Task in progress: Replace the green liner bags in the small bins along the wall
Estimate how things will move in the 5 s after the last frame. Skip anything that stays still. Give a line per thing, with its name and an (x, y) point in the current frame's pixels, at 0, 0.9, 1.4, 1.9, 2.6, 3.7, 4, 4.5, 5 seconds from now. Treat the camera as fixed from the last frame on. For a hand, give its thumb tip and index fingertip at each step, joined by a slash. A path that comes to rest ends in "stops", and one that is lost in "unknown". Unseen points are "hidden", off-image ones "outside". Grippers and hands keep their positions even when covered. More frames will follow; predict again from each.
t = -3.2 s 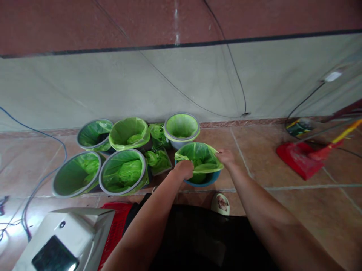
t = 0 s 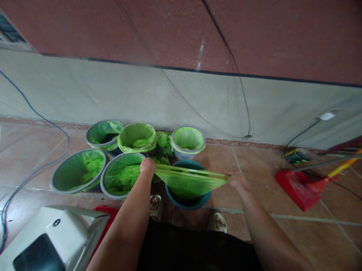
left hand: (152, 169)/(151, 166) (183, 183)/(185, 182) (179, 188)/(182, 184) (184, 182)/(183, 181) (188, 172)/(190, 173) (187, 173)/(187, 175) (187, 173)/(187, 173) (187, 165)/(188, 165) (187, 184)/(190, 185)
right hand: (228, 179)/(224, 178) (193, 178)/(190, 176) (194, 181)/(191, 181) (198, 176)/(194, 175) (199, 176)/(193, 171) (190, 196)/(188, 189) (190, 188)/(188, 189) (193, 190)/(189, 185) (194, 187)/(192, 183)

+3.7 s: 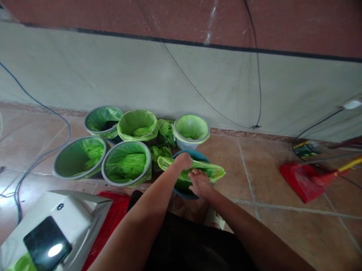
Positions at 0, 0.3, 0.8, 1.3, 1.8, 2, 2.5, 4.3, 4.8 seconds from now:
left hand: (189, 163)/(189, 165) (189, 163)/(189, 163) (189, 155)/(190, 154) (189, 174)/(191, 175) (190, 172)/(190, 173) (192, 170)/(192, 170) (205, 150)/(206, 147) (191, 137)/(191, 135) (184, 150)/(188, 145)
right hand: (191, 186)/(189, 179) (191, 178)/(189, 178) (195, 180)/(191, 175) (196, 177)/(194, 173) (193, 175)/(192, 174) (194, 168)/(194, 169) (205, 160)/(206, 147) (203, 150)/(207, 150) (199, 143)/(196, 151)

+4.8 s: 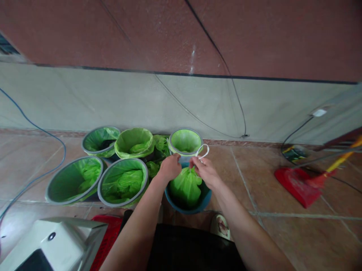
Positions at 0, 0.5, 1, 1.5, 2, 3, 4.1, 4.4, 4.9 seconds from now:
left hand: (180, 164)/(184, 159) (187, 161)/(187, 167) (190, 156)/(190, 164) (192, 170)/(192, 176) (194, 172)/(194, 177) (195, 169)/(195, 177) (198, 163)/(202, 162) (199, 164)/(202, 166) (192, 168)/(192, 170)
right hand: (192, 157)/(190, 164) (198, 160)/(200, 157) (199, 173)/(203, 182) (210, 183)/(205, 182) (197, 172)/(192, 174) (199, 173)/(198, 175) (198, 168)/(194, 169) (203, 163)/(199, 164) (205, 168)/(204, 176)

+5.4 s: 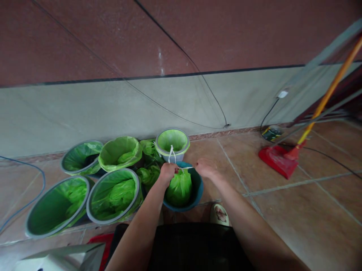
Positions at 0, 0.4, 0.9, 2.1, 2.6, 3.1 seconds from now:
right hand: (193, 166)/(196, 168) (193, 164)/(196, 169) (182, 157)/(186, 166) (185, 174)/(186, 176) (185, 161)/(183, 166) (186, 162)/(184, 167)

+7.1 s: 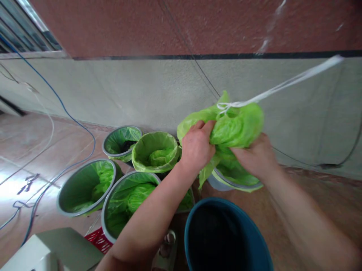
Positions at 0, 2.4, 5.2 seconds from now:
green liner bag with white drawstring: (225, 134) (192, 150) (192, 150)
crumpled green liner bag: hidden (186, 183) (338, 205)
left hand: (208, 141)/(214, 128) (184, 203)/(188, 202) (191, 196)/(190, 195)
right hand: (222, 141)/(217, 134) (185, 187)/(188, 193) outside

